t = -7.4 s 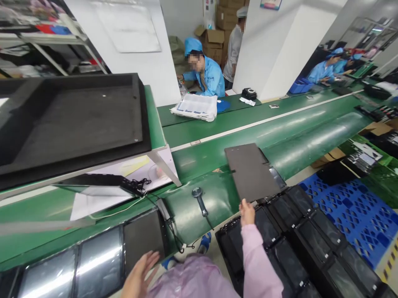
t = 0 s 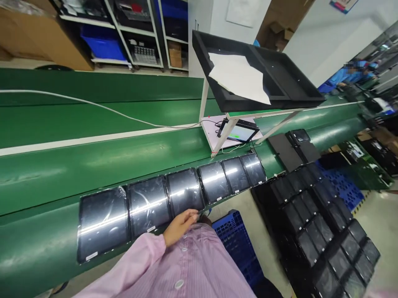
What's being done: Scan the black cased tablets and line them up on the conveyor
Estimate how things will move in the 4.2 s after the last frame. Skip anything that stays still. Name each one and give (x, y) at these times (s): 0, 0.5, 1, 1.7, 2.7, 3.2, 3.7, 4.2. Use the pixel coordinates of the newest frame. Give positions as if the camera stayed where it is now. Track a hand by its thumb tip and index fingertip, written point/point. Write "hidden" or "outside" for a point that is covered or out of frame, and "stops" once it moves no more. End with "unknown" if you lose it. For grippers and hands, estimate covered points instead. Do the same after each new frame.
handheld barcode scanner: hidden hidden hidden (178, 238) (165, 248) (139, 258) (114, 269) (86, 282)
left hand: (198, 216)/(200, 213) (209, 178)/(225, 183) (177, 221)/(178, 222) (71, 242)/(75, 234) (68, 244)/(74, 234) unknown

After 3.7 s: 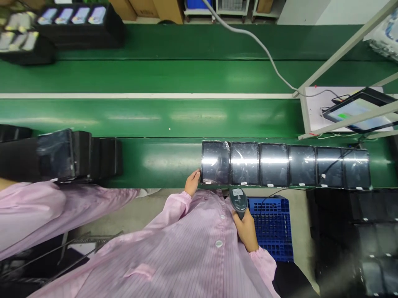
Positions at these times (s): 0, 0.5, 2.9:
handheld barcode scanner: (239, 202) (218, 200) (330, 181)
left hand: (199, 171)/(201, 170) (191, 168)/(197, 171) (213, 161)/(211, 165)
right hand: (234, 210)/(235, 205) (217, 208)/(219, 203) (328, 186)/(323, 191)

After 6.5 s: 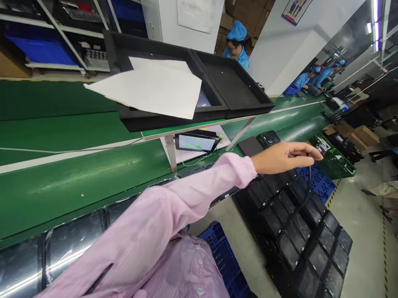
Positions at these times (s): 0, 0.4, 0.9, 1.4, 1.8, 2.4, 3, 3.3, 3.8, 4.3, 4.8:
handheld barcode scanner: hidden hidden hidden (108, 288) (111, 281) outside outside outside outside outside outside
left hand: (312, 163)/(320, 161) (121, 187)/(119, 184) (103, 239)/(114, 221) outside outside outside outside outside outside outside outside

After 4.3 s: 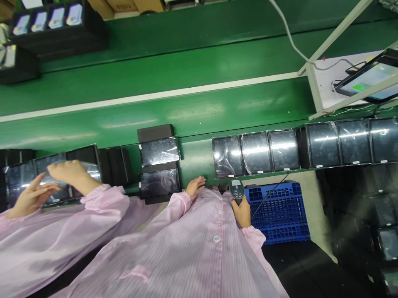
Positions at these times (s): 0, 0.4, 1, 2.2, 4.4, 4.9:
handheld barcode scanner: (236, 190) (265, 190) (304, 150) (397, 173) hidden (288, 169)
foam tray of three black tablets: (256, 153) (256, 153) (257, 154) (284, 160) hidden (370, 141)
left hand: (201, 177)/(204, 177) (213, 170)/(213, 168) (225, 160)/(221, 161) (246, 154)/(237, 155) unknown
right hand: (234, 199)/(237, 192) (260, 196)/(263, 193) (300, 157)/(299, 150) (384, 177)/(370, 170) unknown

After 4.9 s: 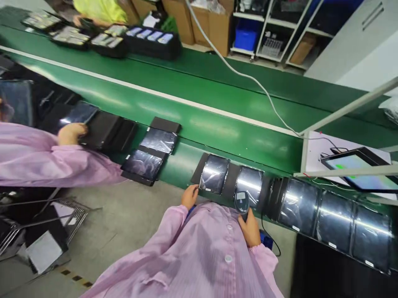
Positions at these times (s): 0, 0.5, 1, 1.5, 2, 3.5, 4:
handheld barcode scanner: (242, 204) (248, 218) (244, 217) (232, 214) (209, 204) (265, 187) (266, 184)
foam tray of two black tablets: (231, 181) (231, 181) (231, 181) (231, 181) (231, 181) (219, 180) (219, 179)
left hand: (198, 191)/(200, 188) (196, 182)/(193, 177) (193, 181)/(192, 179) (193, 182)/(193, 181) (191, 183)/(194, 181) (188, 175)/(186, 174) (201, 178)/(189, 174)
right hand: (240, 217)/(241, 211) (245, 226)/(245, 224) (238, 223)/(240, 224) (225, 219)/(228, 220) (204, 211)/(208, 209) (260, 192)/(262, 192) (245, 188)/(252, 186)

